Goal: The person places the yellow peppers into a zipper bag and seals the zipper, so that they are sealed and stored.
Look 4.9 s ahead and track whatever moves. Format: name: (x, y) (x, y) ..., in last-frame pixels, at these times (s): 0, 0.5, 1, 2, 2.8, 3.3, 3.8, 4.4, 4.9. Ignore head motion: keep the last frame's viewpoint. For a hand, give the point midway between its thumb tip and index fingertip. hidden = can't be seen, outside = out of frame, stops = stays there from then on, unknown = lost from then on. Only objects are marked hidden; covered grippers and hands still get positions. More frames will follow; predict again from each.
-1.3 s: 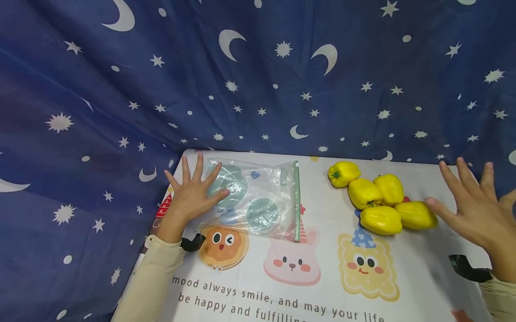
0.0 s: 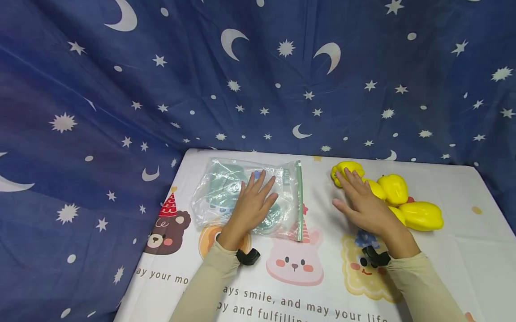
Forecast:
left hand: (275, 186) (284, 185) (292, 190) (292, 194) (300, 201) stops
right hand: (334, 188) (314, 196) (304, 201) (301, 204) stops

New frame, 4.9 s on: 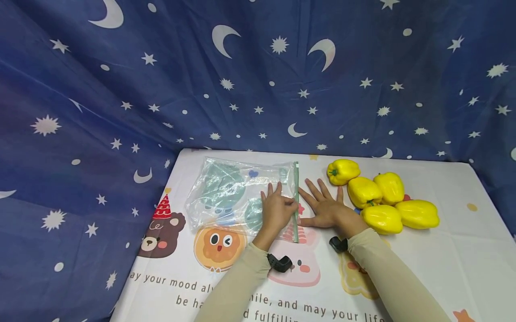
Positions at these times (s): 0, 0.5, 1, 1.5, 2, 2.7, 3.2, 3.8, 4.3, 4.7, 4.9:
left hand: (294, 202) (293, 202) (288, 199) (275, 195) (281, 197) (271, 192) (271, 193) (274, 195) stops
right hand: (297, 205) (296, 205) (296, 204) (296, 204) (297, 204) (297, 204) (297, 204) (295, 204) (303, 196) (325, 188) (346, 184)

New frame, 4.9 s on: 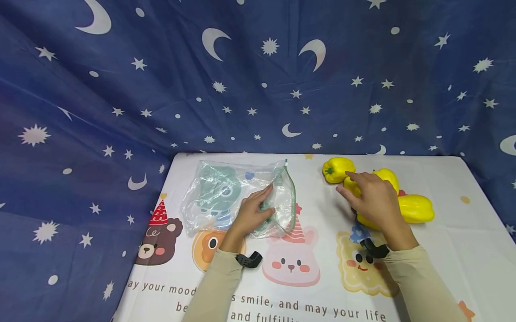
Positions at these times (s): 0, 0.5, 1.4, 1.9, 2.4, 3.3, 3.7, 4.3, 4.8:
yellow bell pepper: (356, 188) (358, 190) (358, 188) (355, 187) (345, 188) (320, 195) (308, 194) (298, 195) (295, 192)
right hand: (342, 182) (360, 182) (359, 187) (357, 185) (347, 185) (321, 192) (311, 192) (301, 192) (299, 190)

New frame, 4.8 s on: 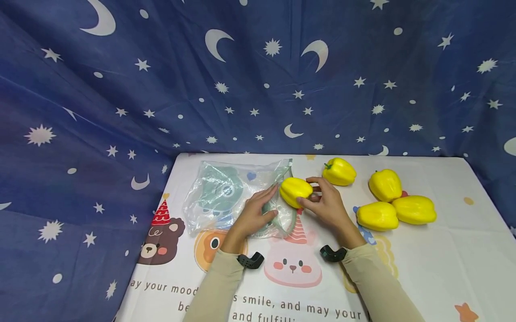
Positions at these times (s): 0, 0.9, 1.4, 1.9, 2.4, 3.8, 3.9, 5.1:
yellow bell pepper: (297, 192) (295, 193) (294, 193) (295, 193) (293, 193) (285, 189) (285, 190) (279, 189)

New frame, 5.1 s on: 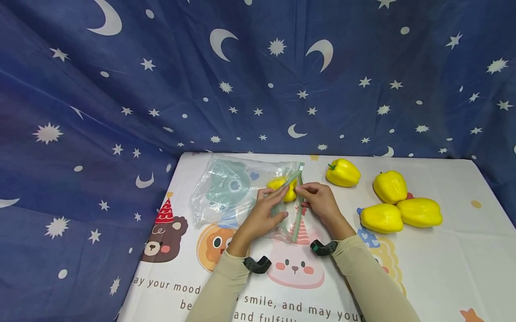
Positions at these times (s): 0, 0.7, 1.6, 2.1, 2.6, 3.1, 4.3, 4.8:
yellow bell pepper: (343, 174) (343, 174) (343, 174) (341, 173) (340, 175) (341, 178) (327, 188) (320, 193)
right hand: (295, 189) (305, 187) (339, 162) (336, 165) (338, 172) (339, 170) (332, 180) (326, 186)

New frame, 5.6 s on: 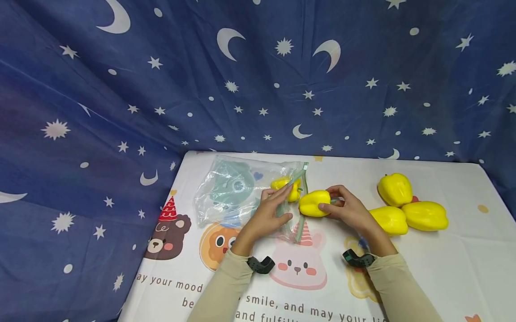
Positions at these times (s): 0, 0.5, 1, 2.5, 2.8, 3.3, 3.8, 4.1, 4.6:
yellow bell pepper: (314, 203) (311, 205) (309, 207) (299, 210) (298, 210) (297, 214) (296, 213) (299, 207) (294, 207)
right hand: (321, 198) (321, 201) (324, 203) (314, 209) (314, 210) (310, 211) (312, 211) (315, 208) (307, 208)

